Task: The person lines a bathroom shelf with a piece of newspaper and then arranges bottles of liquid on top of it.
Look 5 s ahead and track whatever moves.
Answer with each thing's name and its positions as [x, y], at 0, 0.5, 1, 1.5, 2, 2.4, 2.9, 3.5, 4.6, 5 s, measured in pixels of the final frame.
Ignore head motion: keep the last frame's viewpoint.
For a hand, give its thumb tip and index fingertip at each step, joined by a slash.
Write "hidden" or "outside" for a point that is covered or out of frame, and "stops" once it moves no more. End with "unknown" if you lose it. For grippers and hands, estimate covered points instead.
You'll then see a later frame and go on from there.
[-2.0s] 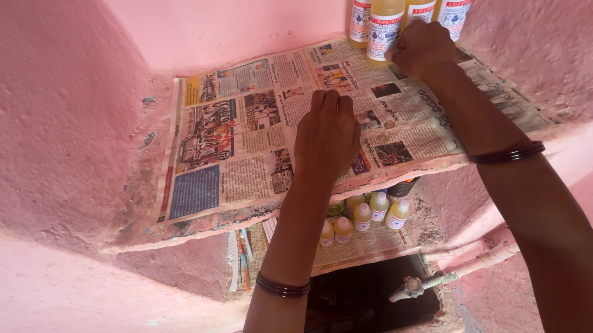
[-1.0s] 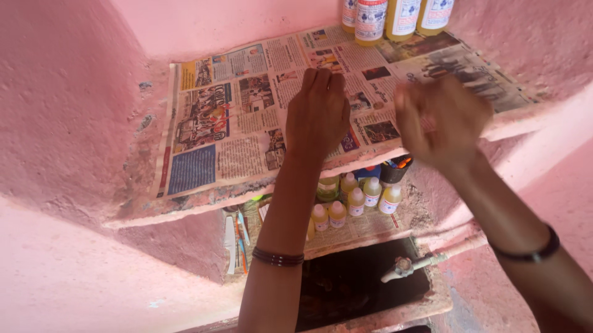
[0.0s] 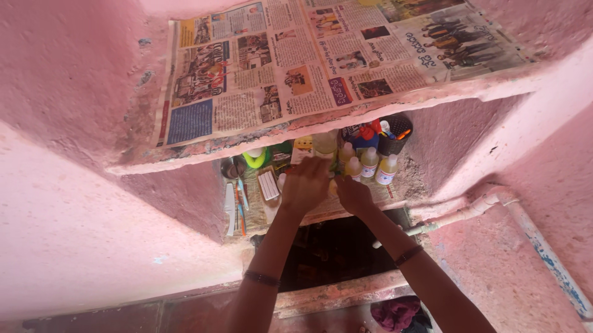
white-capped bottle of yellow liquid: [334, 188] [350, 198] [455, 116] [448, 32] [442, 31] [444, 33] [444, 31] [462, 14] outside outside
white-capped bottle of yellow liquid: [305, 193] [306, 194] [318, 201] [337, 211] [340, 70] [307, 39] [302, 18] [306, 26] stops
left hand: [326, 174]/[328, 168] [306, 193]/[303, 182] [306, 199]/[305, 188] [336, 200]/[328, 193] [325, 20]/[321, 14] outside [322, 18]/outside [293, 11]/outside [277, 55]/[264, 49] [279, 56]/[266, 52]
right hand: [338, 192]/[339, 182] [355, 192]/[359, 183] [519, 80]/[507, 79] outside outside outside outside [432, 41]/outside [333, 3]/outside [334, 18]/[336, 1]

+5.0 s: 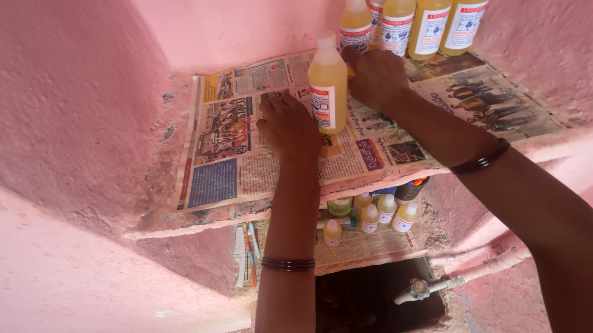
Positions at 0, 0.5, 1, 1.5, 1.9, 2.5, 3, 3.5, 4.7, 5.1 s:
white-capped bottle of yellow liquid: [355, 32] [352, 26] [347, 25] [346, 28] [344, 26] [344, 26] [344, 26] [344, 26] [338, 23] [341, 12]
white-capped bottle of yellow liquid: [328, 86] [328, 86] [328, 86] [328, 86] [327, 87] [370, 41] [365, 35] [358, 38] [362, 33] [364, 28]
left hand: [298, 109]/[285, 105] [295, 108]/[286, 105] [295, 106]/[285, 104] [295, 109]/[286, 106] [296, 109]/[285, 104] [296, 113]/[284, 104] [310, 111]/[300, 100] [372, 64]/[329, 42] [335, 21]/outside [340, 14]/outside
right hand: [351, 75]/[352, 60] [358, 80]/[342, 48] [355, 84]/[338, 43] [356, 71]/[344, 43] [322, 118]/[320, 67] [366, 67]/[383, 45] [380, 66]/[379, 58] [390, 71]/[390, 67] [383, 80]/[362, 49] [385, 81]/[363, 45]

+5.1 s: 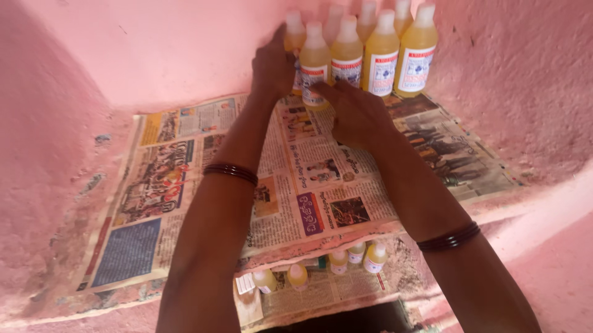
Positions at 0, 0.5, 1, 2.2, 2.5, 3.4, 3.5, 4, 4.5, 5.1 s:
white-capped bottle of yellow liquid: [295, 51] [297, 47] [293, 51] [291, 52] [290, 55] [265, 111] stops
white-capped bottle of yellow liquid: [315, 68] [316, 68] [314, 70] [314, 68] [314, 71] [306, 98] stops
left hand: [296, 52]/[283, 25] [300, 72]/[291, 36] [299, 82]/[286, 42] [298, 82]/[272, 35] [297, 79]/[274, 30] [296, 92]/[267, 43] [303, 91]/[270, 49] [319, 180]/[285, 134] [294, 184]/[280, 155] [331, 190]/[324, 172]
right hand: [340, 121]/[315, 85] [342, 124]/[314, 85] [343, 126]/[314, 91] [341, 124]/[313, 94] [343, 122]/[314, 97] [344, 116]/[328, 106] [343, 114]/[329, 106] [345, 102]/[342, 103] [361, 106]/[361, 122] [384, 294]/[376, 290]

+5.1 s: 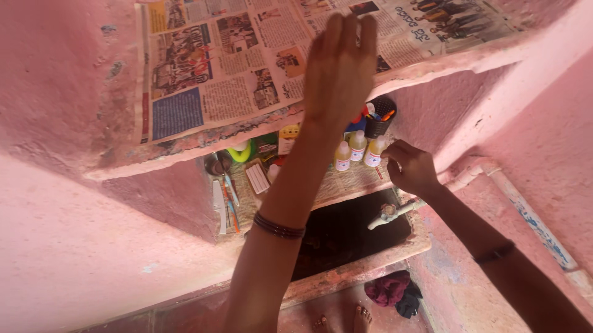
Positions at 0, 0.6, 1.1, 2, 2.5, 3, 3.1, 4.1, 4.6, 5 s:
white-capped bottle of yellow liquid: [374, 153] [372, 147] [376, 143] [539, 50] outside outside outside outside outside outside
left hand: [358, 41]/[357, 14] [410, 62]/[379, 26] [410, 62]/[377, 32] [430, 18]/[398, 17] [427, 21]/[394, 3] [424, 23]/outside [423, 24]/[389, 1] [420, 26]/[387, 3] [423, 23]/[395, 4] [416, 27]/[388, 12]
right hand: [392, 159]/[385, 157] [363, 155]/[382, 133] [366, 147]/[378, 133] [503, 65]/[538, 20] outside outside outside outside outside [459, 40]/[463, 39]

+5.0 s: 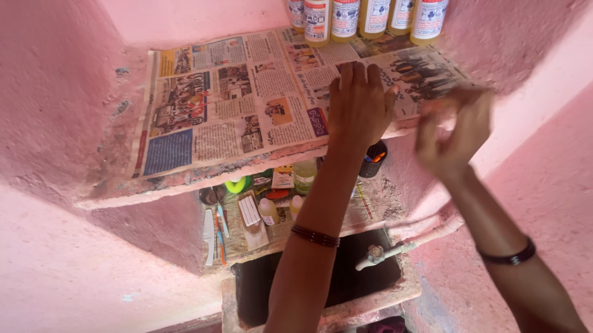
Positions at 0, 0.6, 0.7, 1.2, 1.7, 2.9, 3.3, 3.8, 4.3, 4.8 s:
white-capped bottle of yellow liquid: hidden hidden hidden hidden [376, 221] [403, 16] [399, 17] [407, 47] stops
left hand: [397, 91]/[372, 77] [386, 93]/[360, 79] [384, 91]/[357, 73] [384, 93]/[357, 80] [392, 95]/[366, 77] [396, 98]/[367, 70] [394, 99]/[367, 71] [393, 97]/[370, 76] [398, 102]/[380, 89] [377, 154]/[377, 112]
right hand: [431, 105]/[434, 105] [339, 196]/[340, 181] [334, 193]/[337, 176] [332, 195]/[335, 182] [386, 196]/[381, 190] outside outside [423, 44]/[418, 25] [425, 170]/[413, 168] [368, 200]/[368, 191]

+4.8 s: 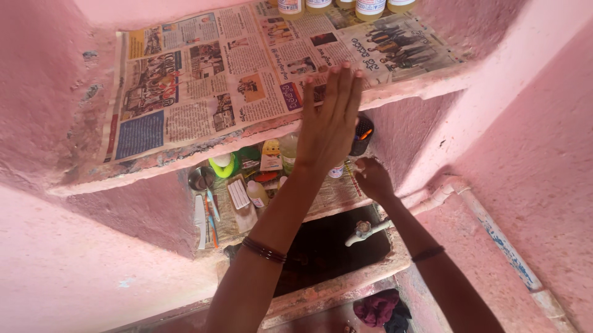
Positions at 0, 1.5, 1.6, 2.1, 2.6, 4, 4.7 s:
white-capped bottle of yellow liquid: [401, 5] [401, 5] [401, 5] [401, 5] [401, 5] outside outside
white-capped bottle of yellow liquid: [336, 170] [342, 177] [350, 182] [431, 125] outside outside outside
left hand: [360, 118]/[358, 73] [349, 103]/[350, 79] [354, 106]/[351, 77] [326, 37]/[304, 13] [319, 48]/[301, 28] [320, 49]/[306, 32] [349, 10]/outside
right hand: [357, 171]/[357, 163] [332, 185]/[341, 167] [344, 186]/[350, 169] [417, 136]/[430, 104] outside outside outside

